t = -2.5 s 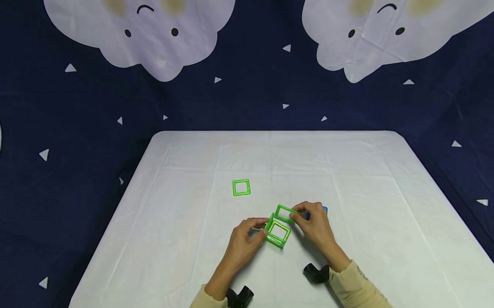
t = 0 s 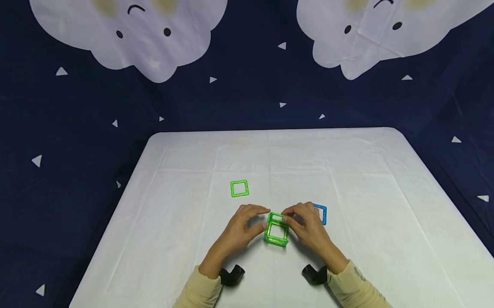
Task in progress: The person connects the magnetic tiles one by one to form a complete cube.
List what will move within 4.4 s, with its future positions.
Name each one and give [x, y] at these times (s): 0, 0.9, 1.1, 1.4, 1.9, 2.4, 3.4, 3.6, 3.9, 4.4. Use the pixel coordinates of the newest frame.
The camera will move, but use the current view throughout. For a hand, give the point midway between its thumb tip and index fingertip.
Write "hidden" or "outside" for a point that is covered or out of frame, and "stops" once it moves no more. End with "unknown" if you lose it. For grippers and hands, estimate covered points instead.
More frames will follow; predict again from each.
right hand: [284, 218] [287, 208] [288, 200] [284, 188] [276, 180] [268, 175] [246, 180] [244, 182] stops

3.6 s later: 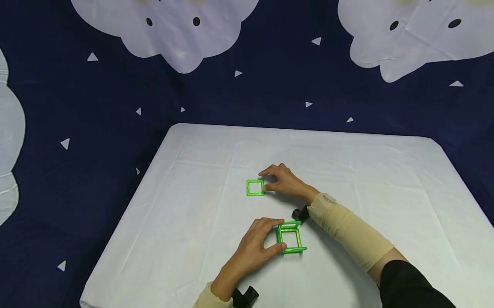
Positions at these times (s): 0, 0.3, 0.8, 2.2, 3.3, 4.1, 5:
green square magnetic tile: [255, 187] [255, 187] [256, 188] [258, 190] [263, 189] [281, 186] [311, 212]
right hand: [262, 182] [260, 184] [259, 184] [261, 184] [268, 181] [288, 182] [319, 212]

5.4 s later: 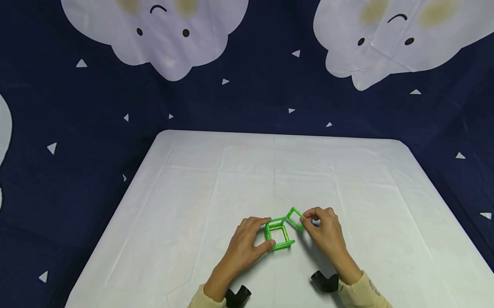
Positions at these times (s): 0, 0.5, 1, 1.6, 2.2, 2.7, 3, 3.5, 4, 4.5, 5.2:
green square magnetic tile: [296, 219] [294, 225] [291, 228] [290, 231] stops
right hand: [304, 219] [302, 226] [298, 229] [295, 230] [305, 226] [319, 222] [328, 218] stops

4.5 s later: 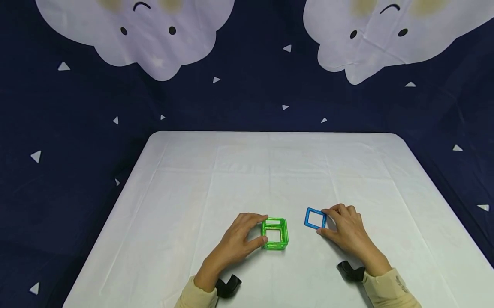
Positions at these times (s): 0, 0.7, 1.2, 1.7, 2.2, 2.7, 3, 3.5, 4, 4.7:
blue square magnetic tile: [315, 219] [314, 215] [309, 213] [303, 213] [293, 218] [286, 221] [283, 224] [277, 227] stops
right hand: [322, 221] [321, 219] [316, 216] [310, 217] [301, 221] [293, 224] [289, 226] [283, 230] stops

